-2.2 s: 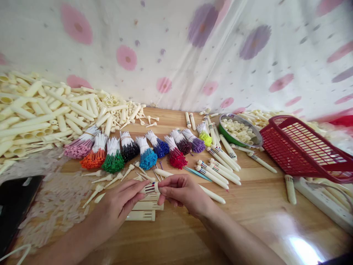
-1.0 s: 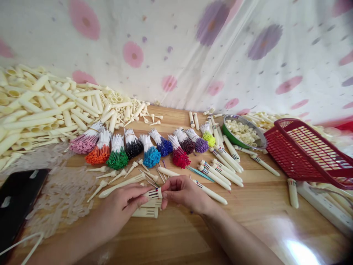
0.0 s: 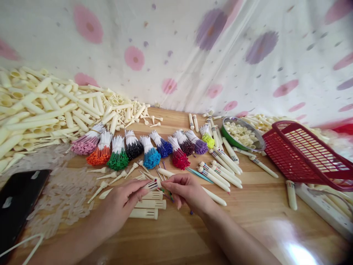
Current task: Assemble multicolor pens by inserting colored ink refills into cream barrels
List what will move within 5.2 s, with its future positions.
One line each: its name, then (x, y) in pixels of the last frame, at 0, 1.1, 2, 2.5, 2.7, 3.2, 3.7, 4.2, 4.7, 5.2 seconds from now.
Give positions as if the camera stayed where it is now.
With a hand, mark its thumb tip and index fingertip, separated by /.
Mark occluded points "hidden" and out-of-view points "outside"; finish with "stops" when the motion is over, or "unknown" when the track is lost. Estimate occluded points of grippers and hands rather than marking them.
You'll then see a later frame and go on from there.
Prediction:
cream slotted pen barrel with colored refills: (147, 187) (138, 183) (139, 184) (140, 185) (141, 185) (144, 191) (145, 191) stops
yellow-tipped ink refill: hidden hidden hidden (177, 182) (177, 180) (175, 184) (175, 183) (175, 185) (173, 185) (169, 188)
left hand: (146, 187)/(154, 182) (142, 184)/(144, 176) (142, 185)/(145, 177) (143, 189)/(147, 178) (142, 189)/(148, 177) (144, 194)/(154, 182) (145, 194)/(155, 182) (147, 195)/(158, 181) (146, 196)/(156, 183) (147, 198)/(156, 185)
right hand: (162, 183)/(161, 191) (208, 138)/(210, 136) (206, 140)/(204, 143) (195, 180)/(203, 186) (195, 175)/(203, 181) (189, 180)/(196, 184) (191, 178)/(198, 183) (188, 180)/(194, 184) (186, 179)/(195, 181) (177, 183)/(185, 186)

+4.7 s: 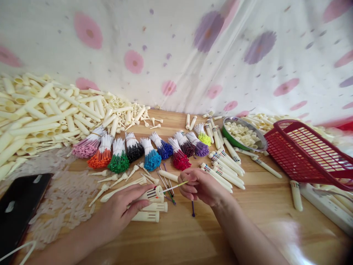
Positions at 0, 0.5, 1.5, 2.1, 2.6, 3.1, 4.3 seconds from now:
cream slotted pen barrel with colored refills: (146, 194) (147, 196) (146, 196) (143, 193) (145, 194) (144, 191) (126, 174)
yellow-tipped ink refill: (174, 187) (170, 190) (164, 195) (160, 192) hidden hidden hidden
left hand: (148, 199)/(157, 185) (148, 201)/(157, 187) (147, 201)/(157, 188) (147, 198)/(154, 185) (148, 196)/(156, 183) (148, 195)/(155, 183) (133, 174)/(131, 167)
right hand: (187, 181)/(196, 183) (178, 185)/(186, 188) (174, 184)/(175, 199) (163, 197)/(157, 192) (160, 198)/(161, 192) (168, 191)/(160, 181) (212, 170)/(212, 174)

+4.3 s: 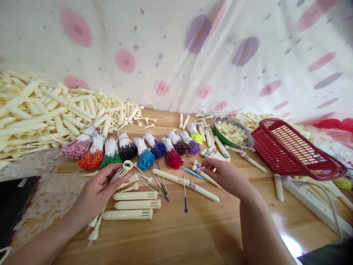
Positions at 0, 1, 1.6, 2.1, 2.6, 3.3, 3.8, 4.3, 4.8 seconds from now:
cream slotted pen barrel with colored refills: (118, 174) (123, 187) (125, 187) (134, 190) (134, 193) (132, 192) (133, 194) stops
teal tweezers: (194, 174) (148, 186) (147, 190) (152, 188) (153, 191) stops
left hand: (126, 174)/(124, 167) (126, 185)/(133, 181) (129, 187)/(137, 182) (134, 193)/(143, 181) (135, 196)/(146, 183) (135, 196)/(144, 184) (135, 198)/(145, 186) (135, 199)/(144, 186) (137, 200)/(147, 188)
right hand: (203, 167)/(203, 171) (159, 191)/(154, 186) (156, 191)/(156, 195) (161, 191)/(159, 194) (160, 193)/(159, 195) (162, 193)/(161, 195) (162, 193)/(160, 194) (162, 194)/(159, 195) (164, 196)/(157, 194)

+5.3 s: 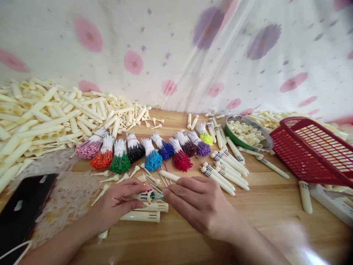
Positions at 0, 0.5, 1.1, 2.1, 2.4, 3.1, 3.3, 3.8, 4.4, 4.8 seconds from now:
cream slotted pen barrel with colored refills: (140, 197) (140, 198) (139, 196) (137, 194) (137, 192) (126, 174) (123, 178) (118, 192) (122, 194) (129, 198)
teal tweezers: (159, 197) (158, 198) (159, 196) (156, 196) (159, 193) (187, 196) (194, 196) stops
cream pen cap with long stem: hidden hidden hidden hidden hidden (152, 180) (152, 180) (157, 172) (144, 194) (144, 195)
left hand: (143, 202)/(152, 189) (143, 201)/(154, 189) (144, 199)/(153, 189) (144, 197)/(151, 189) (143, 194)/(150, 186) (133, 176)/(132, 169) (129, 180)/(129, 175) (123, 191)/(122, 188) (129, 194)/(129, 190) (134, 199)/(134, 194)
right hand: (172, 201)/(165, 196) (169, 205)/(164, 201) (171, 200)/(167, 199) (166, 200)/(168, 205) (168, 195)/(169, 200) (185, 186)/(187, 188) (187, 181)/(188, 181) (163, 175)/(161, 172) (153, 196)/(151, 194) (143, 193)/(152, 196)

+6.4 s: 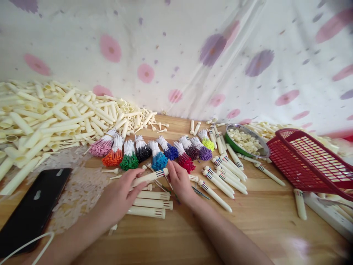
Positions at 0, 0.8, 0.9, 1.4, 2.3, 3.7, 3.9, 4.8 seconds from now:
cream slotted pen barrel with colored refills: (148, 177) (160, 179) (158, 185) (158, 189) (160, 183) (156, 189) (158, 187) hidden
cream pen cap with long stem: (165, 172) (171, 163) (168, 164) (167, 165) (167, 163) (169, 164) (168, 166) hidden
left hand: (144, 179)/(144, 174) (155, 191)/(150, 197) (156, 194)/(152, 202) (158, 197)/(159, 201) (160, 198)/(162, 200) (153, 194)/(161, 203) (159, 200)/(161, 202) (149, 193)/(147, 184)
right hand: (167, 162)/(169, 176) (184, 154)/(178, 167) (181, 158)/(168, 164) (163, 173)/(154, 167) (179, 154)/(156, 163) (172, 157)/(160, 157) (169, 162)/(159, 163) (209, 157)/(208, 154)

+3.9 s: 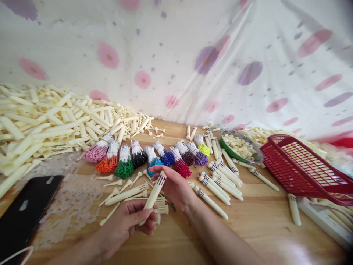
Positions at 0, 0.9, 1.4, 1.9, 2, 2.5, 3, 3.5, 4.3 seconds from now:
empty cream slotted pen barrel: (144, 191) (144, 191) (144, 191) (144, 191) (144, 191) (128, 194) (81, 176) (75, 179) (83, 174)
left hand: (153, 209)/(156, 210) (144, 201)/(143, 191) (133, 190)/(136, 181) (111, 173)/(113, 163) (122, 183)/(125, 173) (128, 197)/(132, 196) (93, 175)/(97, 176) (82, 162)/(88, 165) (86, 162)/(92, 159)
right hand: (165, 169)/(155, 169) (205, 163)/(204, 160) (197, 161)/(199, 170) (158, 192)/(158, 184) (160, 193)/(159, 185) (134, 196)/(132, 191) (109, 154)/(109, 150) (101, 152)/(99, 153) (102, 151)/(102, 151)

